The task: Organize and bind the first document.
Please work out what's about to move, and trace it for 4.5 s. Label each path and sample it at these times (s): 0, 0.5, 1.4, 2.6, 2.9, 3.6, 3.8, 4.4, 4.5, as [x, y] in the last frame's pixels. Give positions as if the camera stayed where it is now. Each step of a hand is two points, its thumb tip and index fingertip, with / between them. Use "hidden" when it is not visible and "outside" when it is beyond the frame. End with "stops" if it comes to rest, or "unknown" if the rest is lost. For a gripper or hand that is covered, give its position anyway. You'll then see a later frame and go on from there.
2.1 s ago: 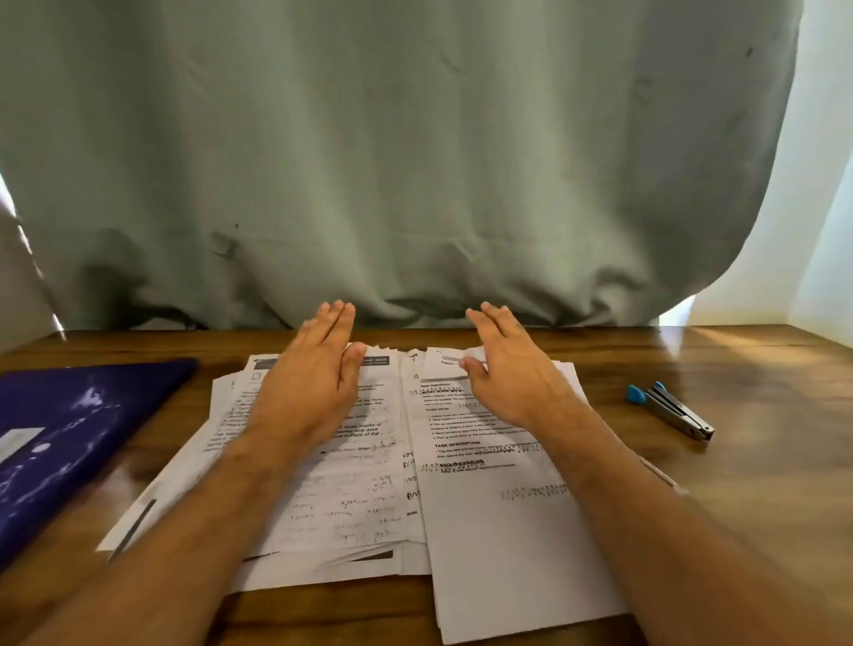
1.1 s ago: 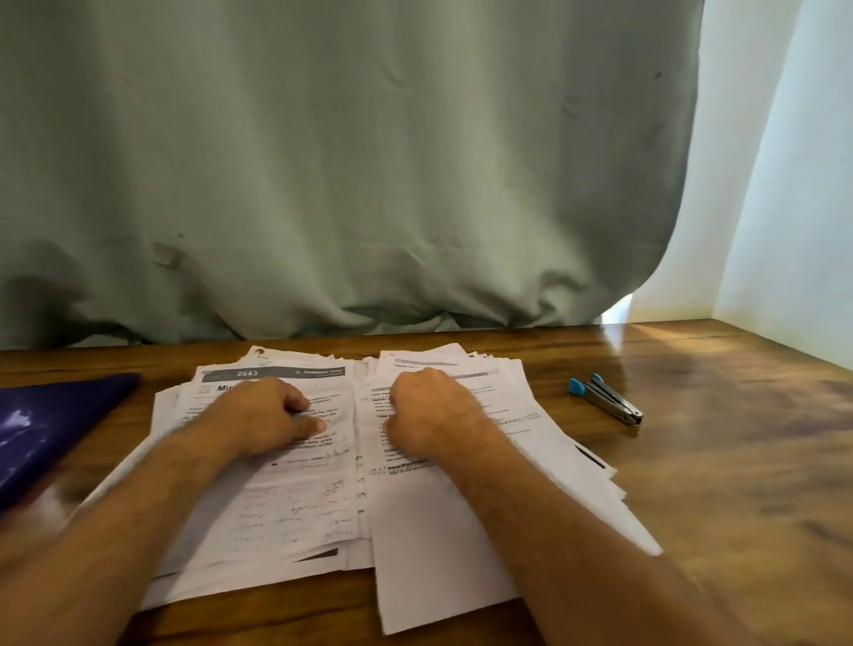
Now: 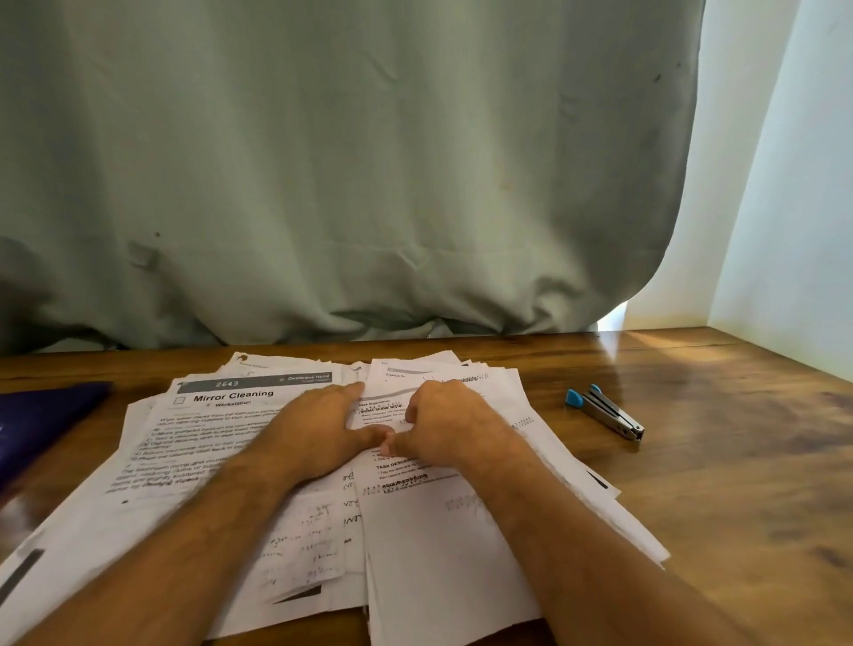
printed sheet with scribbled-out lines: [440, 480] [438, 452] [454, 439] [316, 522] [317, 517] [328, 485] [367, 465] [493, 472] [492, 474]
left hand: [393, 428]/[364, 376] [366, 367]/[366, 364] [375, 337]/[381, 327] [236, 433]/[216, 380] [240, 429]/[212, 379] [268, 398]/[275, 377] [286, 396]/[291, 384] [380, 391]/[368, 369] [394, 400]/[367, 376]
right hand: [374, 443]/[408, 410] [400, 381]/[405, 364] [408, 286]/[395, 283] [278, 434]/[283, 408] [284, 436]/[286, 411] [310, 359]/[305, 359] [364, 324]/[357, 322] [435, 375]/[433, 378] [437, 385]/[433, 386]

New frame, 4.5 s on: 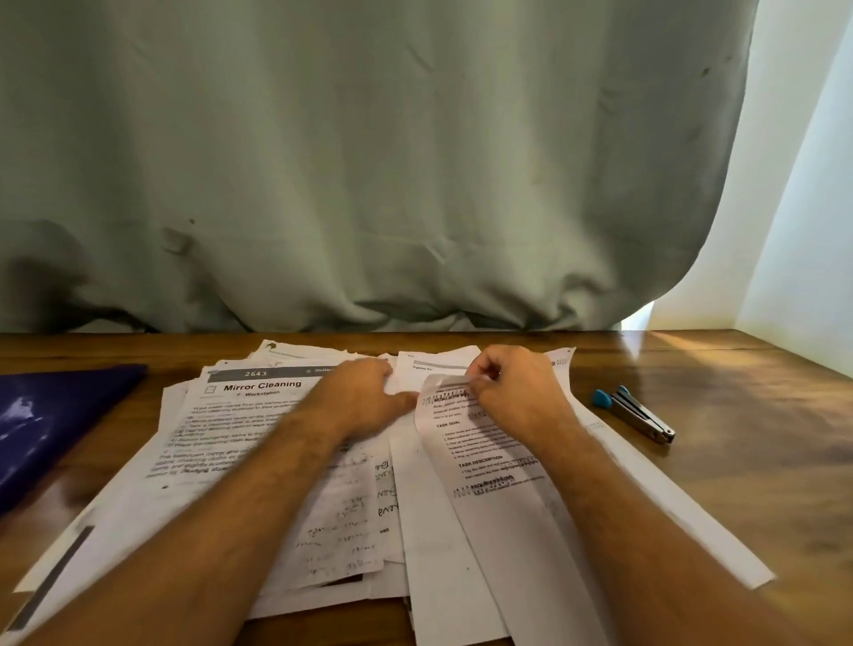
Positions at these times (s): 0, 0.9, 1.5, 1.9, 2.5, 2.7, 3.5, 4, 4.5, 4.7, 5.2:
printed sheet with scribbled-out lines: [526, 473] [515, 450] [502, 448] [508, 430] [429, 390] [417, 431] [376, 516] [378, 503] [349, 485] [346, 488] [319, 467]
Mirror Cleaning sheet: [253, 466] [253, 466] [253, 466] [253, 466] [253, 466] [253, 466] [253, 466] [253, 466] [212, 461] [205, 460] [192, 455]
left hand: [423, 394]/[394, 368] [383, 339]/[395, 329] [382, 331]/[399, 324] [386, 307]/[414, 304] [351, 257]/[364, 251] [318, 290]/[346, 321] [272, 408]/[233, 375] [267, 397]/[218, 365] [227, 368]/[212, 346] [222, 368]/[208, 348] [219, 357]/[217, 347]
right hand: [466, 381]/[464, 382] [463, 344]/[464, 344] [449, 338]/[448, 333] [454, 294]/[458, 286] [400, 234]/[403, 240] [375, 297]/[381, 303] [318, 408]/[313, 397] [322, 386]/[315, 383] [298, 381]/[298, 373] [296, 379]/[295, 374] [287, 341]/[286, 339]

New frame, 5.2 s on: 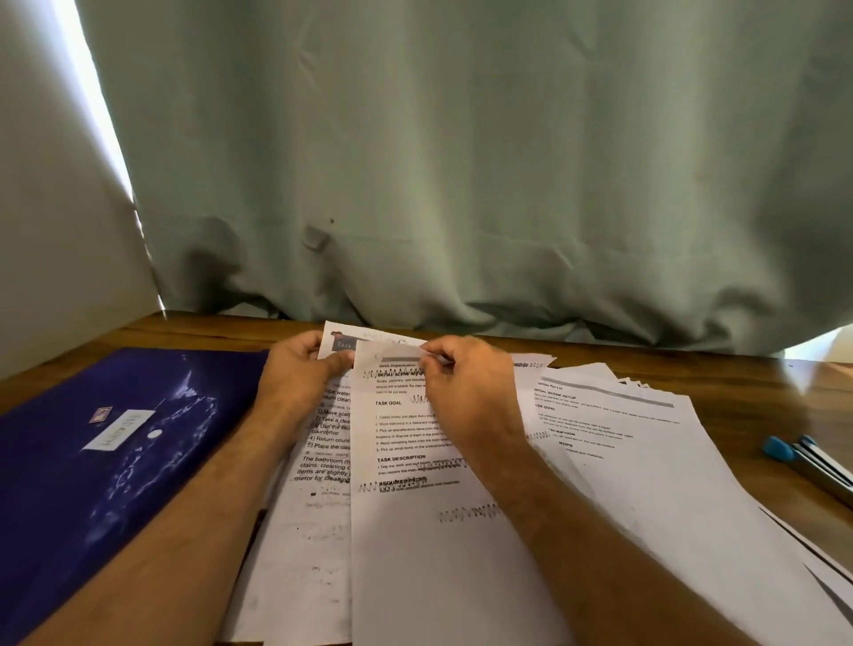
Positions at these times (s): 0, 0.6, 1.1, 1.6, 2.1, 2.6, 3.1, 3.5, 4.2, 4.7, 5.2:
printed sheet with scribbled-out lines: [446, 480] [442, 482] [448, 498] [472, 492] [467, 493] [467, 493] [465, 493] [467, 495] [459, 492] [466, 486] [506, 389]
Mirror Cleaning sheet: [346, 459] [338, 469] [347, 485] [360, 472] [356, 483] [357, 478] [354, 480] [356, 481] [351, 481] [350, 482] [405, 497]
printed sheet marked B3: hidden hidden hidden hidden hidden [389, 380] [384, 385] [401, 373] [401, 369] [385, 345] [502, 158]
blinkit sheet with handwriting: hidden hidden [413, 385] [406, 365] [402, 389] [397, 413] hidden hidden hidden hidden hidden
left hand: [354, 355]/[352, 346] [364, 396]/[357, 385] [355, 363]/[351, 333] [365, 353]/[374, 354] [365, 333]/[380, 355] [377, 396]/[349, 360] [359, 377]/[336, 350] [359, 357]/[360, 349] [361, 348]/[367, 350] [343, 220]/[353, 219] outside
right hand: [421, 348]/[418, 344] [404, 368]/[401, 336] [408, 401]/[396, 385] [435, 370]/[428, 353] [429, 394]/[421, 377] [431, 412]/[421, 389] [430, 394]/[423, 381] [427, 376]/[426, 359] [420, 378]/[421, 360] [424, 384]/[420, 355] [521, 223]/[517, 210]

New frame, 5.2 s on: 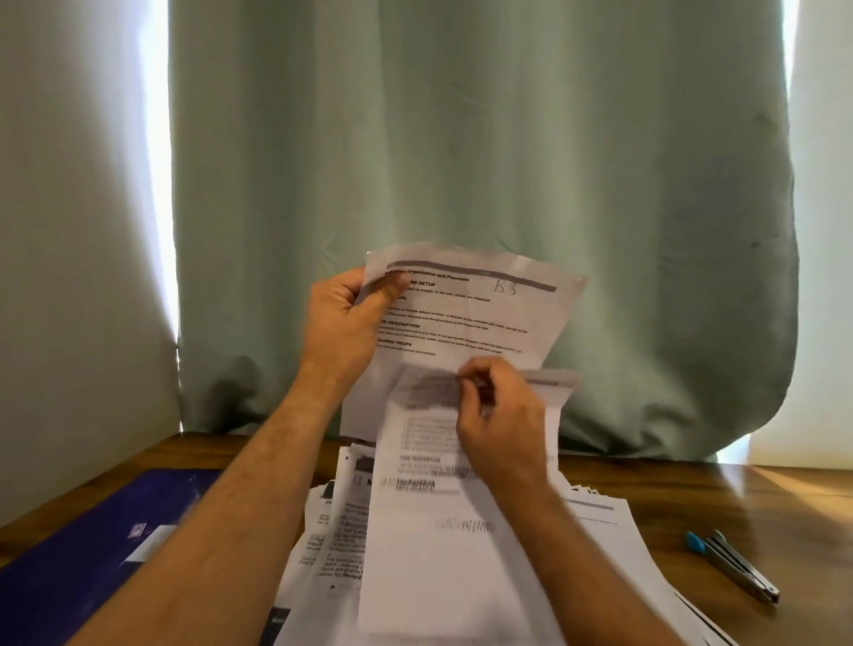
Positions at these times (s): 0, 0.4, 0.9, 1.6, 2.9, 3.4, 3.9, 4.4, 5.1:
printed sheet with scribbled-out lines: [460, 493] [512, 367] [527, 576] [521, 584] [620, 596] [630, 608] [631, 625] [629, 613] [619, 615]
printed sheet marked B3: [446, 353] [454, 352] [434, 564] hidden hidden hidden hidden hidden hidden
printed task sheet with thin gray header: [606, 566] [606, 566] [606, 566] [606, 566] hidden [558, 584] [549, 569] [544, 548] [527, 587]
left hand: [401, 272]/[410, 270] [424, 241]/[447, 252] [454, 465]/[463, 474] [457, 484]/[462, 474] [497, 514]/[478, 505] [527, 515]/[496, 494] [508, 472]/[499, 471] [484, 458]/[482, 448] [489, 454]/[505, 471]
right hand: [464, 381]/[460, 375] [496, 244]/[491, 239] [486, 448]/[486, 459] [479, 471]/[478, 475] [560, 455]/[557, 470] [578, 492]/[574, 497] [574, 505]/[565, 497] [576, 488]/[572, 477] [560, 510]/[555, 507]

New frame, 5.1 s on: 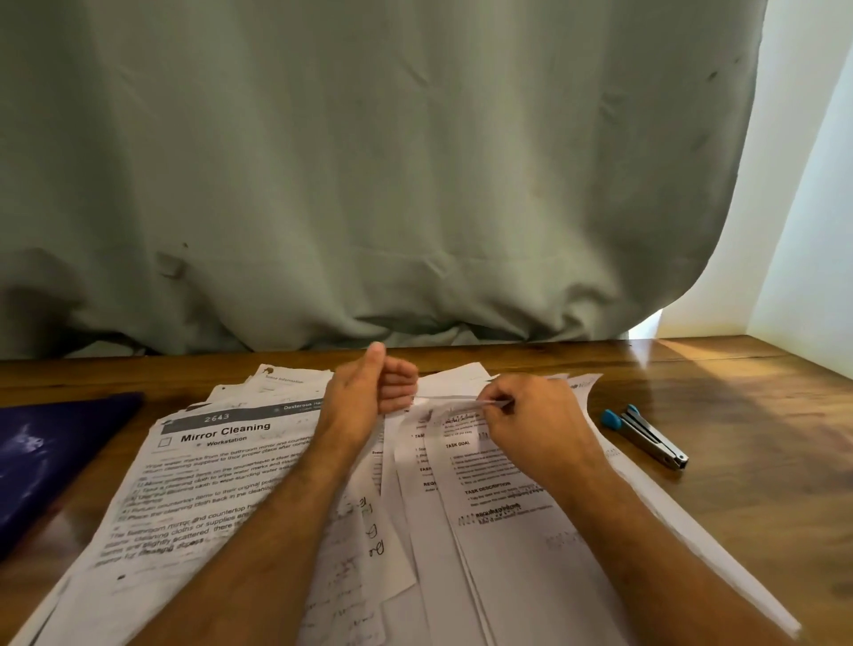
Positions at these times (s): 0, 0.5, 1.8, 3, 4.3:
printed sheet with scribbled-out lines: [533, 506] [540, 517] [536, 497] [545, 517] [547, 521]
printed sheet with torn corner: hidden hidden hidden [457, 388] [438, 429]
left hand: [392, 352]/[413, 370] [429, 419]/[406, 375] [437, 378]/[429, 371] [427, 398]/[417, 349] [408, 407]/[405, 383]
right hand: [475, 406]/[470, 404] [479, 427]/[469, 432] [477, 381]/[478, 374] [484, 408]/[476, 399] [483, 424]/[467, 411]

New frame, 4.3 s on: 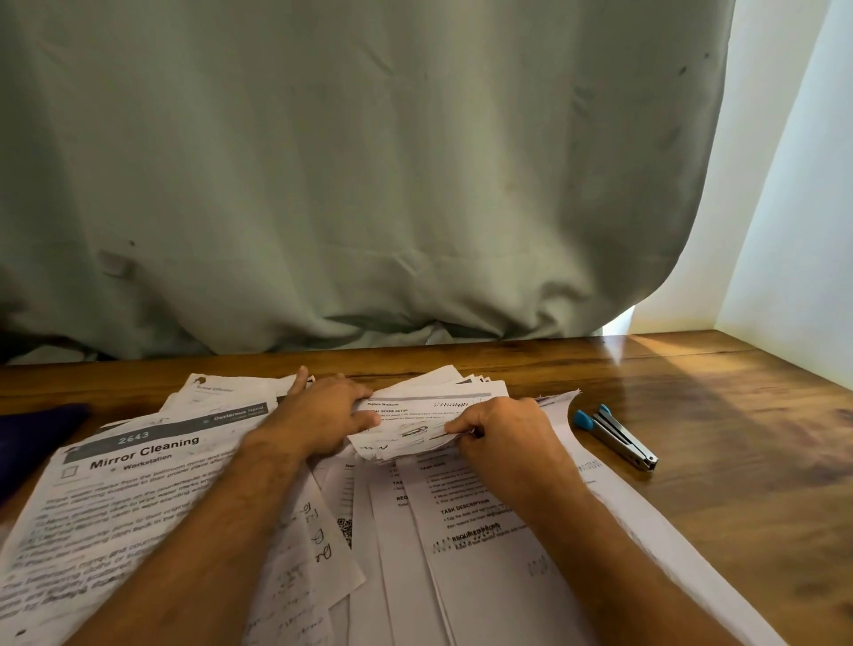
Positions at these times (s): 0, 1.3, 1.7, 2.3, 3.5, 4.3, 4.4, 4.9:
printed sheet with scribbled-out lines: [517, 530] [521, 521] [524, 530] [519, 532] [465, 523] [303, 546] [300, 549] [300, 554]
Mirror Cleaning sheet: [153, 559] [153, 559] [153, 559] [153, 559] [204, 519] [113, 562] [120, 561] [105, 564]
printed task sheet with thin gray header: [407, 526] [410, 523] [413, 529] [414, 528] hidden [479, 487] stops
left hand: [377, 412]/[376, 386] [386, 387]/[391, 396] [395, 419]/[381, 396] [400, 414]/[387, 399] [232, 427]/[192, 390] [182, 422]/[162, 400] [186, 435]/[158, 397] [169, 422]/[155, 397]
right hand: [453, 430]/[437, 416] [458, 430]/[446, 413] [464, 438]/[449, 427] [461, 442]/[447, 424] [383, 412]/[373, 382] [267, 424]/[264, 412] [258, 438]/[255, 427] [261, 430]/[261, 404]

